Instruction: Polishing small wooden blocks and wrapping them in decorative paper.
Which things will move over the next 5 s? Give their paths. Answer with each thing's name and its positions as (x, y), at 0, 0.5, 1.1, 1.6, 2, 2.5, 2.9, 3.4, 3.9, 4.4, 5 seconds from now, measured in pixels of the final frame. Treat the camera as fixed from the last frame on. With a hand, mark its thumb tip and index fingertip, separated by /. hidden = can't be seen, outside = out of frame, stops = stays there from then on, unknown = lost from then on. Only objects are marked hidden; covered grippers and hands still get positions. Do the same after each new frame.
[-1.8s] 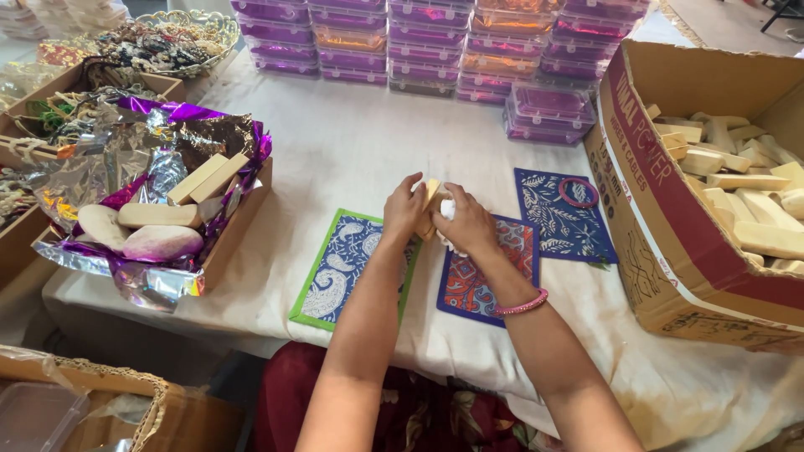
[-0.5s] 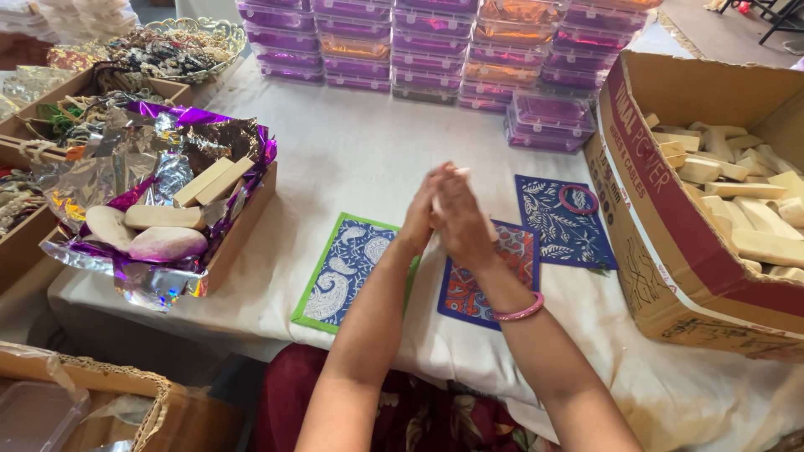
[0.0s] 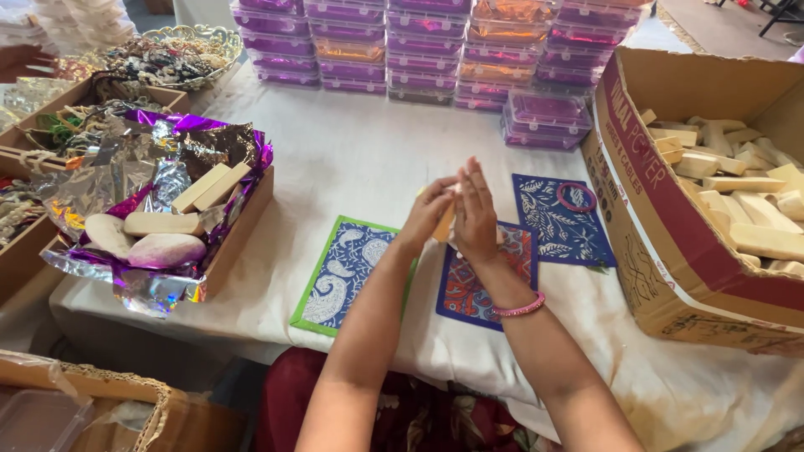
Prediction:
white polishing cloth: (454, 236) (474, 191) (461, 229) (492, 231) (480, 219) (480, 216) (492, 234) (500, 222) (449, 238) (471, 181) (474, 191)
small pale wooden block: (445, 221) (458, 230) (469, 181) (453, 210) (441, 231) (450, 231) (435, 170) (449, 207) (424, 183) (452, 229) (452, 229)
small pale wooden block: (421, 193) (421, 193) (433, 190) (433, 188) (433, 187) (452, 221) (421, 167) (446, 205) (416, 181) (447, 230) (438, 209)
left hand: (448, 193)/(457, 177) (466, 196)/(472, 179) (445, 215)/(434, 192) (439, 184)/(448, 174) (434, 174)/(433, 162) (445, 241)/(458, 207) (427, 176)/(433, 166) (447, 183)/(464, 174) (428, 183)/(408, 156) (461, 200)/(471, 199) (461, 201)/(466, 196)
right hand: (452, 194)/(452, 170) (463, 195)/(468, 165) (467, 188)/(488, 160) (434, 208)/(433, 183) (515, 172)/(510, 166) (502, 174)/(497, 168) (428, 221)/(433, 182) (443, 211)/(460, 162) (442, 224)/(453, 203) (461, 189)/(468, 169) (460, 184)/(470, 168)

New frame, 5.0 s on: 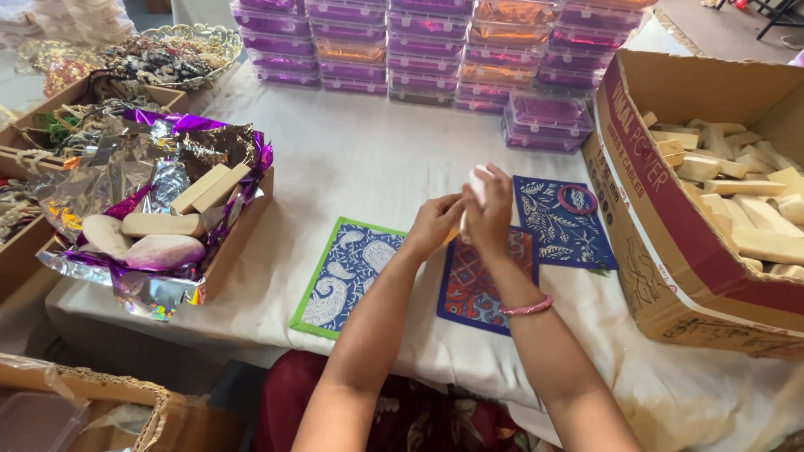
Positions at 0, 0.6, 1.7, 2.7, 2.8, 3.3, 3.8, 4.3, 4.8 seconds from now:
white polishing cloth: (475, 195) (452, 230) (468, 215) (452, 232) (428, 210) (462, 177) (479, 220) (468, 225) (436, 214)
small pale wooden block: (452, 232) (426, 196) (454, 234) (432, 187) (430, 178) (447, 230) (462, 213) (453, 238) hidden
small pale wooden block: (439, 212) (428, 190) (450, 233) (424, 189) (423, 177) (443, 228) (455, 211) (449, 237) hidden
left hand: (461, 204)/(467, 200) (431, 182)/(411, 165) (459, 201)/(468, 186) (426, 178)/(418, 168) (417, 177)/(430, 172) (448, 193)/(457, 177) (456, 192)/(466, 180) (465, 213)/(473, 202) (450, 206)/(456, 195)
right hand: (461, 188)/(471, 171) (453, 196)/(456, 192) (466, 190)/(466, 178) (435, 213)/(447, 203) (412, 233)/(419, 206) (453, 200)/(449, 179) (501, 181)/(495, 178) (463, 191)/(465, 184) (418, 232)/(421, 199)

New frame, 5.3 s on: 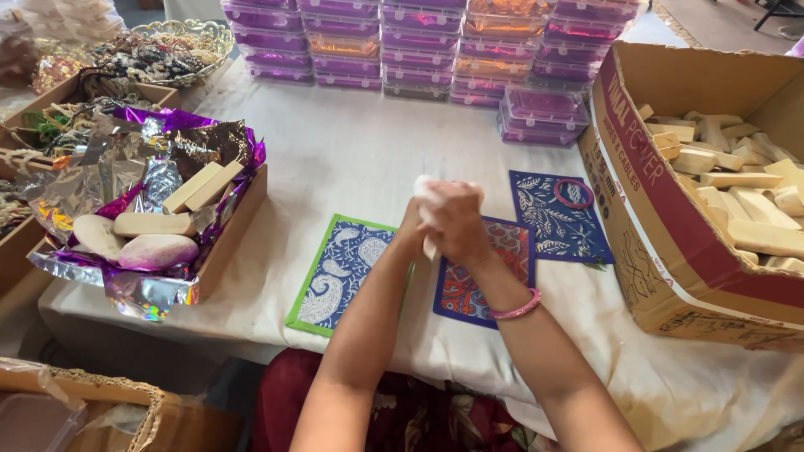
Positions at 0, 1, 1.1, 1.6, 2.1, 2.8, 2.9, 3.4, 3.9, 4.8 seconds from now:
white polishing cloth: (426, 207) (459, 223) (459, 220) (479, 218) (451, 238) (464, 239) (466, 233) (452, 228) (456, 218) (423, 196)
small pale wooden block: hidden (442, 192) (431, 191) (466, 222) (444, 228) (457, 220) (464, 194) (418, 197) (435, 195) (433, 164)
small pale wooden block: hidden (443, 185) (435, 184) (460, 217) (441, 225) (453, 214) (458, 191) (413, 193) (431, 191) (438, 214)
left hand: (444, 193)/(450, 188) (447, 190)/(424, 165) (430, 179)/(411, 163) (464, 200)/(474, 185) (449, 191)/(463, 190) (465, 204)/(465, 186) (470, 206)/(462, 176) (419, 213)/(409, 178) (450, 208)/(436, 174) (417, 173)/(434, 168)
right hand: (422, 215)/(430, 194) (469, 181)/(473, 183) (455, 191)/(461, 190) (494, 178)/(494, 167) (450, 192)/(456, 177) (481, 182)/(475, 178) (485, 178)/(482, 174) (443, 251)/(432, 214) (450, 193)/(455, 185) (411, 213)/(417, 180)

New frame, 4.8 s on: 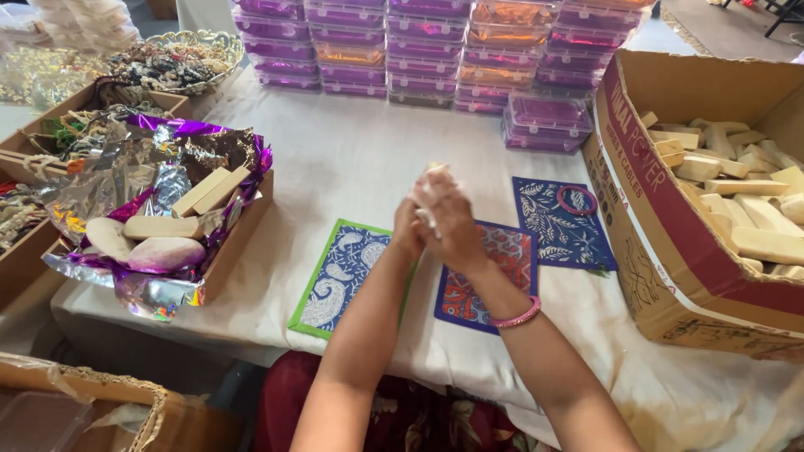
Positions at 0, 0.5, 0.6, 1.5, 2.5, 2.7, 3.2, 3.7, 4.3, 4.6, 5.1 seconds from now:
white polishing cloth: (428, 201) (458, 211) (456, 212) (449, 193) (466, 223) stops
small pale wooden block: (438, 169) (452, 232) (444, 236) (436, 227) (452, 219) stops
small pale wooden block: (443, 219) (447, 231) (438, 235) (433, 225) (448, 214) stops
left hand: (423, 178)/(439, 173) (459, 213)/(458, 177) (455, 213)/(455, 177) (439, 190)/(441, 176) (450, 206)/(459, 190) (452, 207)/(458, 192) (453, 209)/(458, 196) (454, 208)/(456, 196) (455, 208)/(457, 196) (454, 207)/(459, 197) (447, 211)/(458, 195)
right hand: (416, 218)/(422, 185) (472, 192)/(469, 182) (463, 196)/(460, 189) (440, 203)/(447, 174) (469, 193)/(466, 183) stops

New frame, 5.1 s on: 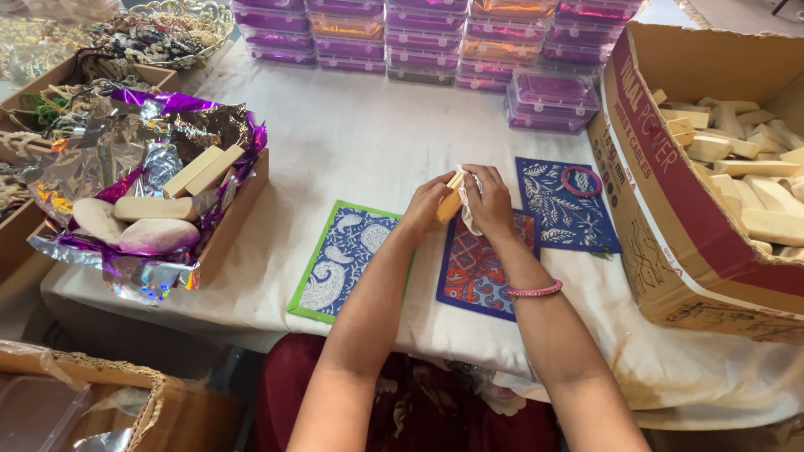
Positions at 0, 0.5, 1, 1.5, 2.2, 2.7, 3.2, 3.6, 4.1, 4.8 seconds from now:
white polishing cloth: (467, 203) (470, 203) (448, 211) (472, 185) (487, 158) (499, 166) (460, 197) (466, 175) (479, 187) (491, 174)
small pale wooden block: (450, 202) (452, 200) (426, 170) (458, 202) (465, 203) (472, 203) (436, 181) (446, 222) (455, 211) (468, 194)
small pale wooden block: (446, 197) (448, 195) (419, 174) (453, 198) (460, 198) (468, 198) (429, 179) (442, 220) (449, 208) (460, 190)
left hand: (446, 191)/(458, 175) (450, 187)/(458, 175) (427, 166)/(408, 153) (458, 177)/(466, 159) (469, 183)/(475, 164) (480, 192)/(482, 172) (454, 192)/(433, 163) (456, 183)/(457, 170) (474, 210)/(480, 178) (471, 177)/(474, 162)
right hand: (467, 174)/(465, 167) (470, 175)/(468, 165) (430, 202)/(442, 173) (476, 165)/(474, 151) (494, 162)/(490, 149) (507, 157)/(508, 147) (453, 180)/(453, 173) (454, 174)/(459, 154) (487, 160)/(477, 153) (506, 157)/(501, 145)

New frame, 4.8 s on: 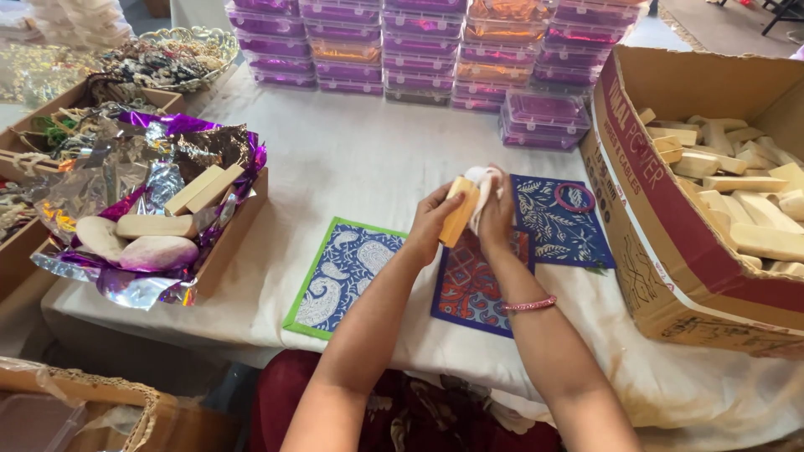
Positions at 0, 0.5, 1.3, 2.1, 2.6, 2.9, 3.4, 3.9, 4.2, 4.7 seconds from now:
white polishing cloth: (482, 192) (425, 212) (421, 236) (463, 214) (422, 234) (442, 227) (418, 237) (420, 211) (425, 220) (437, 224)
small pale wooden block: (460, 212) (422, 175) (404, 184) (407, 183) (410, 183) (434, 227) (397, 187) (402, 190) (405, 192) (411, 195)
small pale wooden block: (452, 208) (417, 175) (395, 186) (399, 186) (402, 186) (398, 187) (391, 187) (395, 189) (398, 190) (403, 192)
left hand: (462, 196)/(465, 181) (407, 180)/(429, 177) (386, 177)/(376, 161) (455, 198)/(467, 193) (398, 173)/(397, 169) (441, 187)/(457, 179) (378, 174)/(396, 164) (454, 193)/(466, 192) (449, 190)/(462, 185) (398, 174)/(405, 170)
right hand: (496, 176)/(492, 164) (415, 214)/(408, 185) (404, 218)/(418, 186) (469, 184)/(467, 172) (417, 214)/(423, 206) (445, 196)/(451, 173) (411, 230)/(411, 188) (437, 203)/(443, 182) (430, 203)/(433, 178) (443, 214)/(434, 205)

